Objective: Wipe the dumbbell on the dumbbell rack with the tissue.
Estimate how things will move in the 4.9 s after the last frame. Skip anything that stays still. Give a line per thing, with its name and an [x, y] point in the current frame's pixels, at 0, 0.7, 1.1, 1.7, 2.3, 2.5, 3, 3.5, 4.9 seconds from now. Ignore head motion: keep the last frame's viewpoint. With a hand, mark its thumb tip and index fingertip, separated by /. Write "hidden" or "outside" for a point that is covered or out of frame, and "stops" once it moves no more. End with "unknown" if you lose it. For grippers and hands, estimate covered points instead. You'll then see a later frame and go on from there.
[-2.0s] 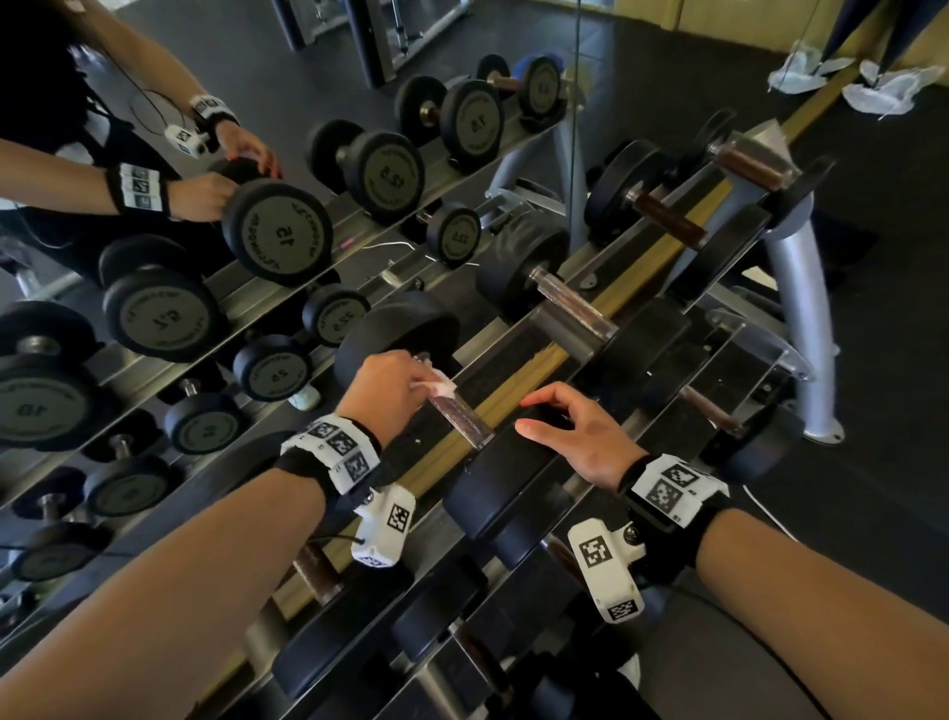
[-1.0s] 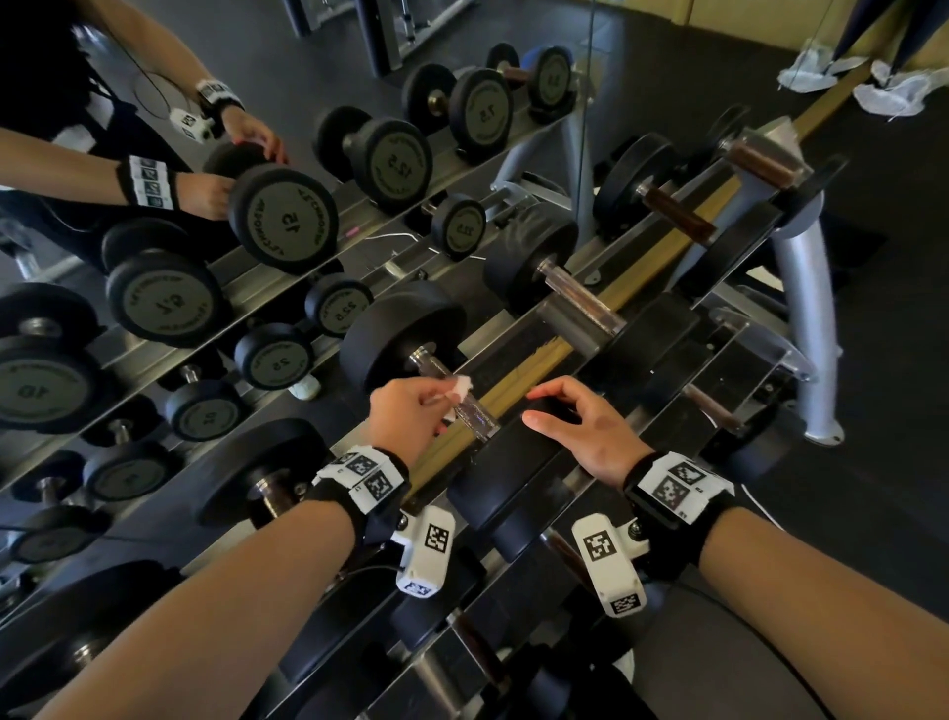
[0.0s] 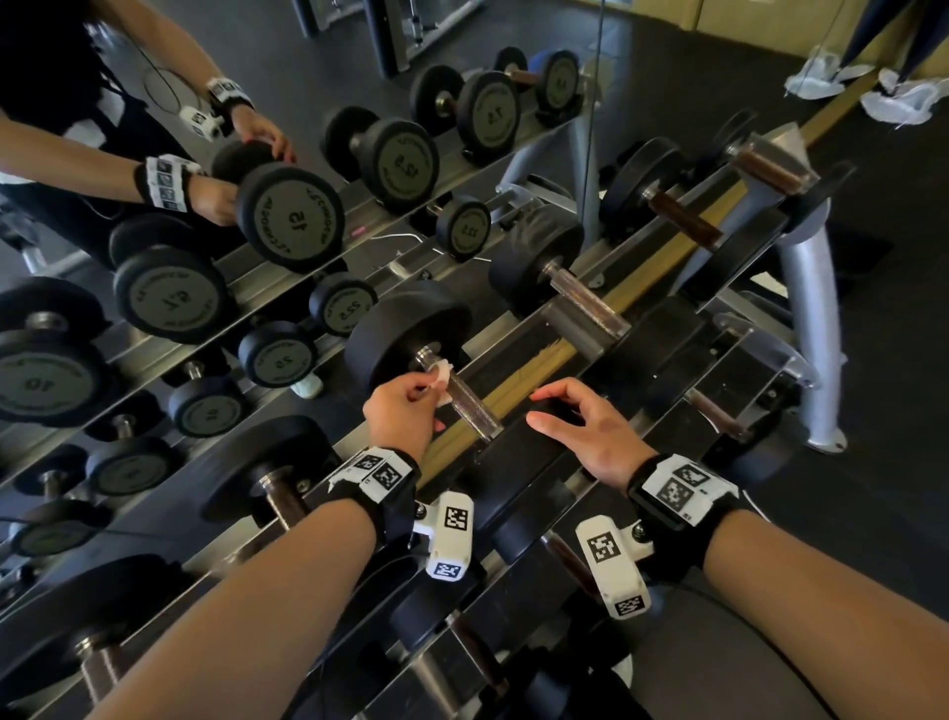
white tissue with orange stains: [442, 376] [442, 391] [450, 384] [478, 396] [469, 361] [468, 349] [479, 327] [460, 346] [472, 341]
left hand: [439, 379]/[440, 378] [439, 402]/[444, 400] [441, 391]/[451, 386] [466, 389]/[482, 383] [457, 358]/[457, 361] [445, 339]/[449, 344] [443, 332]/[447, 340] [434, 304]/[424, 315] [462, 359]/[457, 366]
right hand: [529, 419]/[532, 401] [530, 419]/[533, 402] [530, 419]/[531, 402] [537, 414]/[534, 398] [471, 357]/[472, 329] [482, 360]/[481, 343] [508, 303]/[486, 304] [471, 361]/[470, 341] [493, 347]/[479, 331]

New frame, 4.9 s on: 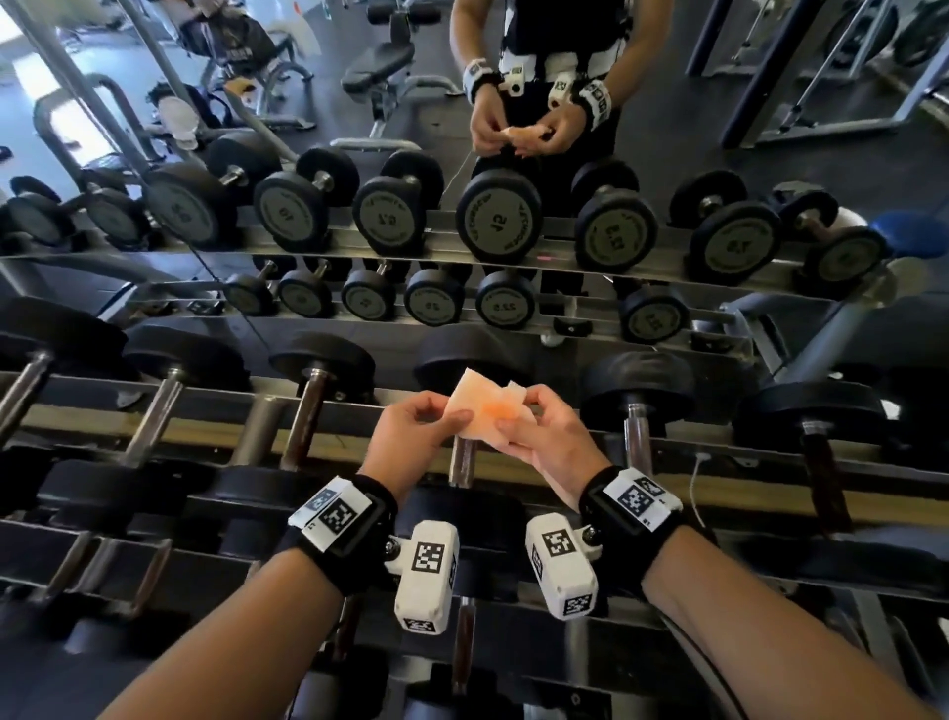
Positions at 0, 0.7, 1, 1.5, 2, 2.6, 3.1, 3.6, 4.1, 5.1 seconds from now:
white tissue with orange stains: [488, 410] [500, 421] [492, 417] [491, 416] [494, 414] [482, 404] [482, 408] [473, 465] [571, 440] [651, 432]
left hand: [467, 415]/[463, 417] [446, 481]/[428, 468] [446, 482]/[428, 474] [444, 481]/[429, 478] [443, 481]/[429, 491] [445, 479]/[427, 492] [445, 480]/[426, 494] [445, 480]/[427, 492] [479, 475]/[482, 458] [631, 527]/[598, 515]
right hand: [496, 427]/[502, 407] [496, 435]/[499, 412] [488, 430]/[476, 415] [490, 427]/[475, 426] [490, 426]/[478, 429] [479, 424]/[473, 435] [480, 413]/[471, 430] [468, 472]/[465, 480] [589, 445]/[566, 433] [651, 448]/[631, 440]

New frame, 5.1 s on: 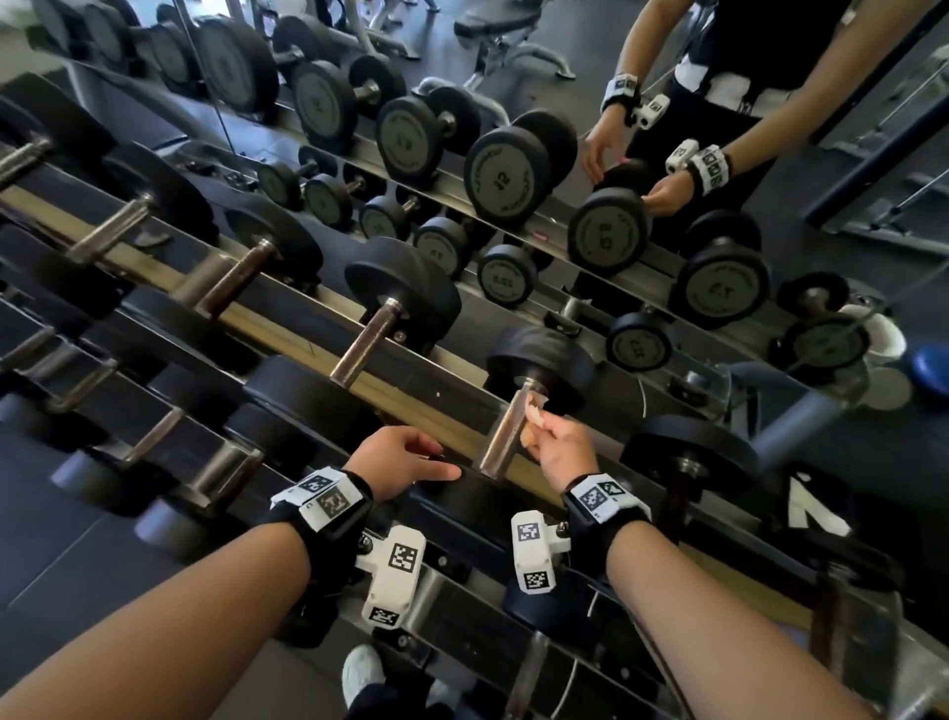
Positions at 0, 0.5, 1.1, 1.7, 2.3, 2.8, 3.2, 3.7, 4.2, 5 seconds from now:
white tissue with orange stains: [534, 411] [552, 409] [529, 394] [507, 405] [499, 422] [482, 450] [483, 445] [484, 400] [495, 410] [475, 454]
right hand: [526, 424]/[514, 412] [546, 413]/[536, 419] [536, 396]/[521, 398] [534, 420]/[495, 407] [539, 449]/[487, 426] [514, 463]/[475, 464] [508, 461]/[479, 459] [504, 415]/[477, 408] [511, 409]/[480, 391] [474, 438]/[466, 455]

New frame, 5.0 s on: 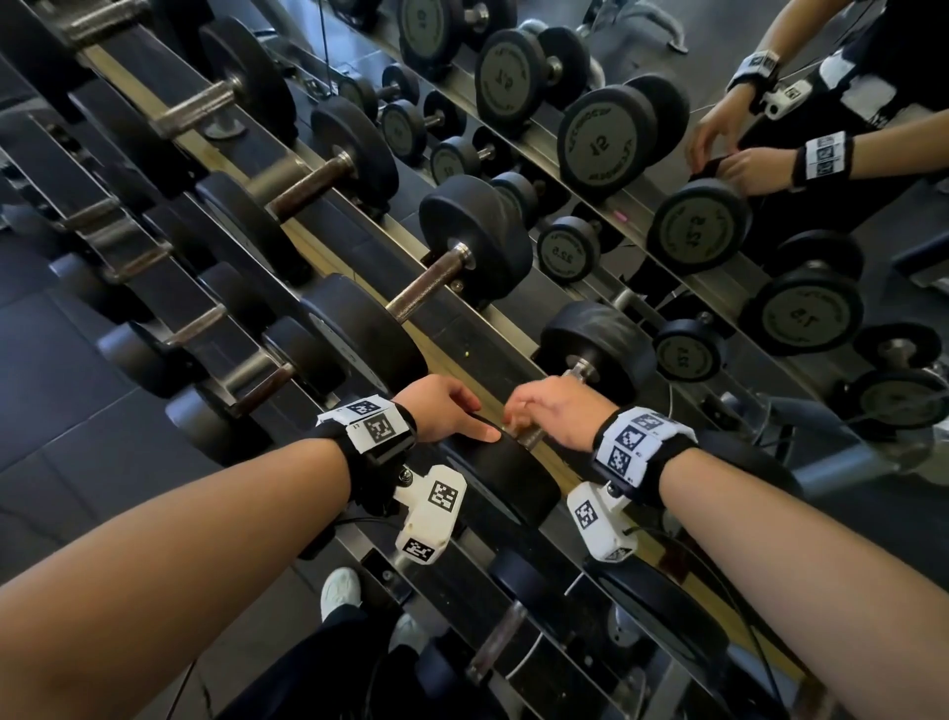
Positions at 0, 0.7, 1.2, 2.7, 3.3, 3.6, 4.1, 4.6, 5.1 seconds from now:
white tissue with orange stains: [515, 423] [562, 367] [578, 424] [584, 423] [584, 434] [549, 446] [606, 470] [752, 555] [774, 590]
left hand: [498, 436]/[481, 409] [496, 438]/[481, 415] [499, 439]/[484, 417] [497, 435]/[480, 416] [498, 436]/[484, 419] [499, 437]/[485, 419] [498, 440]/[498, 419] [657, 507]/[667, 487] [784, 587]/[770, 581]
right hand: [518, 407]/[505, 421] [570, 368]/[553, 371] [600, 417]/[580, 410] [593, 415]/[598, 401] [596, 425]/[589, 417] [547, 442]/[541, 428] [619, 467]/[610, 450] [770, 549]/[776, 515] [795, 593]/[781, 556]

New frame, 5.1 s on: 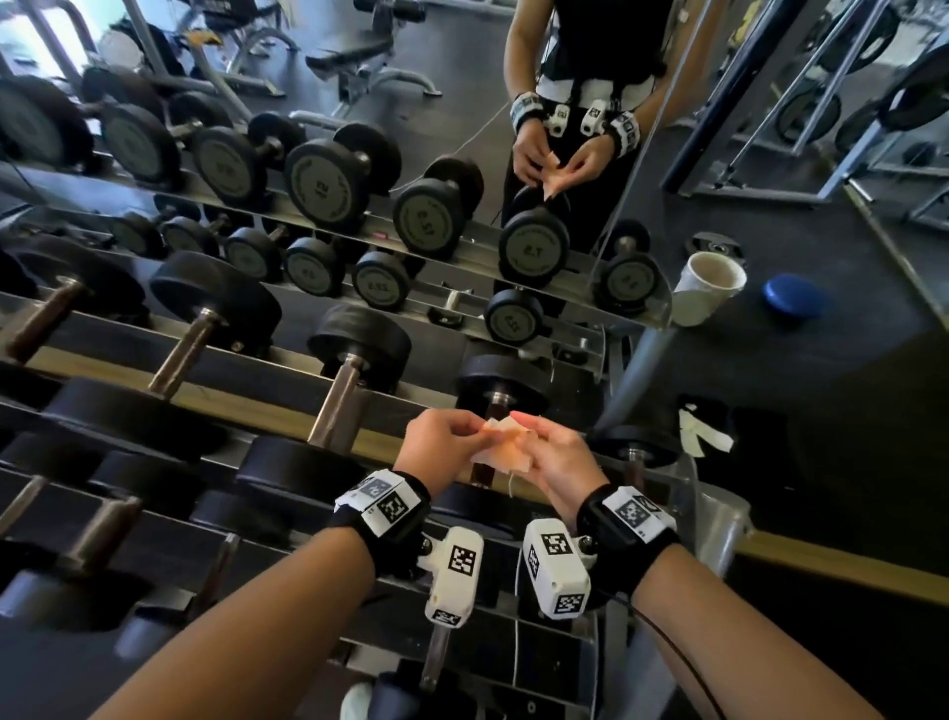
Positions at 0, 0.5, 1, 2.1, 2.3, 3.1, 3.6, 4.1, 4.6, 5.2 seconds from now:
white tissue with orange stains: [506, 445] [483, 410] [472, 422] [467, 439] [486, 412] [478, 441] [497, 387] [473, 444] [475, 439] [477, 466]
left hand: [504, 438]/[496, 439] [463, 361]/[464, 376] [479, 348]/[487, 346] [473, 388]/[469, 377] [461, 378]/[458, 372] [466, 450]/[446, 428] [460, 483]/[445, 466] [458, 483]/[445, 467] [457, 491]/[446, 471] [455, 492]/[446, 471]
right hand: [519, 439]/[510, 420] [541, 424]/[541, 434] [475, 424]/[479, 419] [486, 440]/[503, 441] [492, 419]/[492, 406] [492, 439]/[505, 434] [514, 386]/[493, 377] [488, 448]/[461, 440] [511, 462]/[460, 446] [506, 474]/[459, 475]

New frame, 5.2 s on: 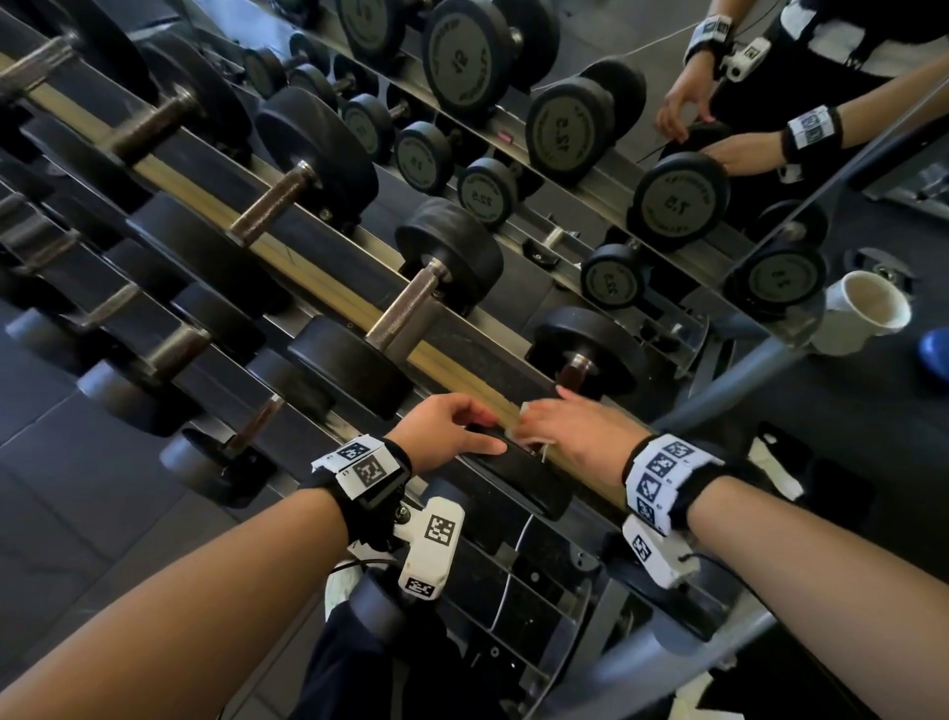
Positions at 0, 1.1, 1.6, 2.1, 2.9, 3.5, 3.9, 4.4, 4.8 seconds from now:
white tissue with orange stains: [531, 426] [542, 391] [619, 438] [569, 416] [556, 451] [566, 443] [577, 403] [582, 403] [570, 436]
right hand: [560, 446]/[508, 429] [565, 421]/[530, 397] [635, 430]/[615, 411] [566, 419]/[557, 395] [561, 449]/[541, 449] [574, 432]/[555, 421] [573, 412]/[569, 389] [583, 396]/[573, 382] [574, 426]/[552, 430]

